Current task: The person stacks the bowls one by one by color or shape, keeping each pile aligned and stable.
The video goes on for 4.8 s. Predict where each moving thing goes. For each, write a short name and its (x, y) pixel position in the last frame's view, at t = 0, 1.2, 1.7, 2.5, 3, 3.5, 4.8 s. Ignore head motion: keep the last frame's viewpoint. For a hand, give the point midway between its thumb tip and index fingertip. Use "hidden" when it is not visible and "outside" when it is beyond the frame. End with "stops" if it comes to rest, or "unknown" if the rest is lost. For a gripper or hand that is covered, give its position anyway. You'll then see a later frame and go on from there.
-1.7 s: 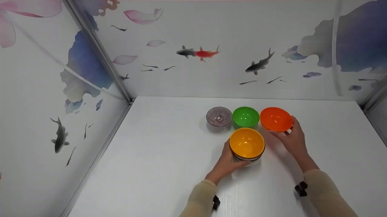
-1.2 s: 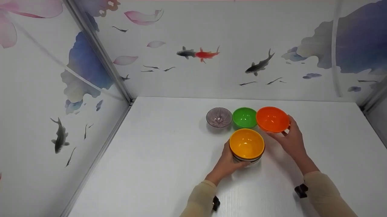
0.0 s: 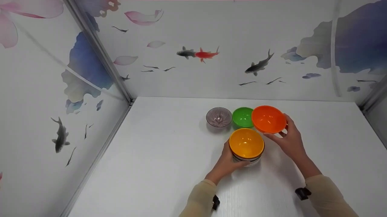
orange plastic bowl: (269, 120) (257, 126) (251, 133) (246, 140) stops
right hand: (274, 123) (265, 130) (260, 135) (255, 142) (255, 143) (255, 144) (266, 133)

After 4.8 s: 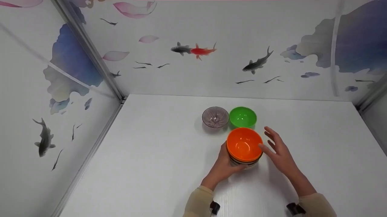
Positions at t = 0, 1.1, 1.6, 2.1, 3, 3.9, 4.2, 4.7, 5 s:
green plastic bowl: (242, 118) (242, 118) (242, 118) (242, 119) (250, 119) (256, 116) (256, 119) (253, 124) (250, 128)
right hand: (264, 135) (255, 119) (252, 119) (249, 118) (256, 120) (263, 117) (263, 120) (260, 125) (257, 129)

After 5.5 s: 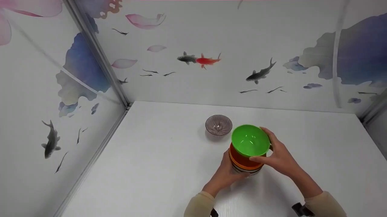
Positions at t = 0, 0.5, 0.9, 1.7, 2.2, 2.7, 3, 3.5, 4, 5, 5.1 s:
green plastic bowl: (250, 141) (249, 145) (249, 148) (249, 150) (250, 151) (249, 151) (255, 149) stops
left hand: (245, 158) (244, 158) (244, 158) (244, 159) (244, 158) (245, 158) (244, 158) (236, 157) (224, 148) (216, 133) (215, 131)
right hand: (257, 142) (256, 146) (256, 149) (254, 151) (257, 152) stops

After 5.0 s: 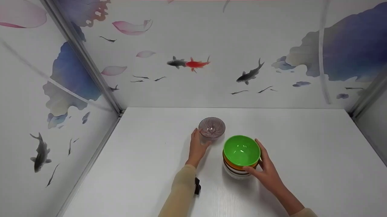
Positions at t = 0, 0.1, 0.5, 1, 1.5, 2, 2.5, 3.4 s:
ribbed purple glass bowl: (212, 128) (212, 128) (212, 127) (212, 128) (207, 129) (209, 124) (222, 129) (240, 147)
left hand: (210, 135) (208, 134) (210, 131) (212, 131) (207, 132) (208, 128) (220, 131) (237, 146)

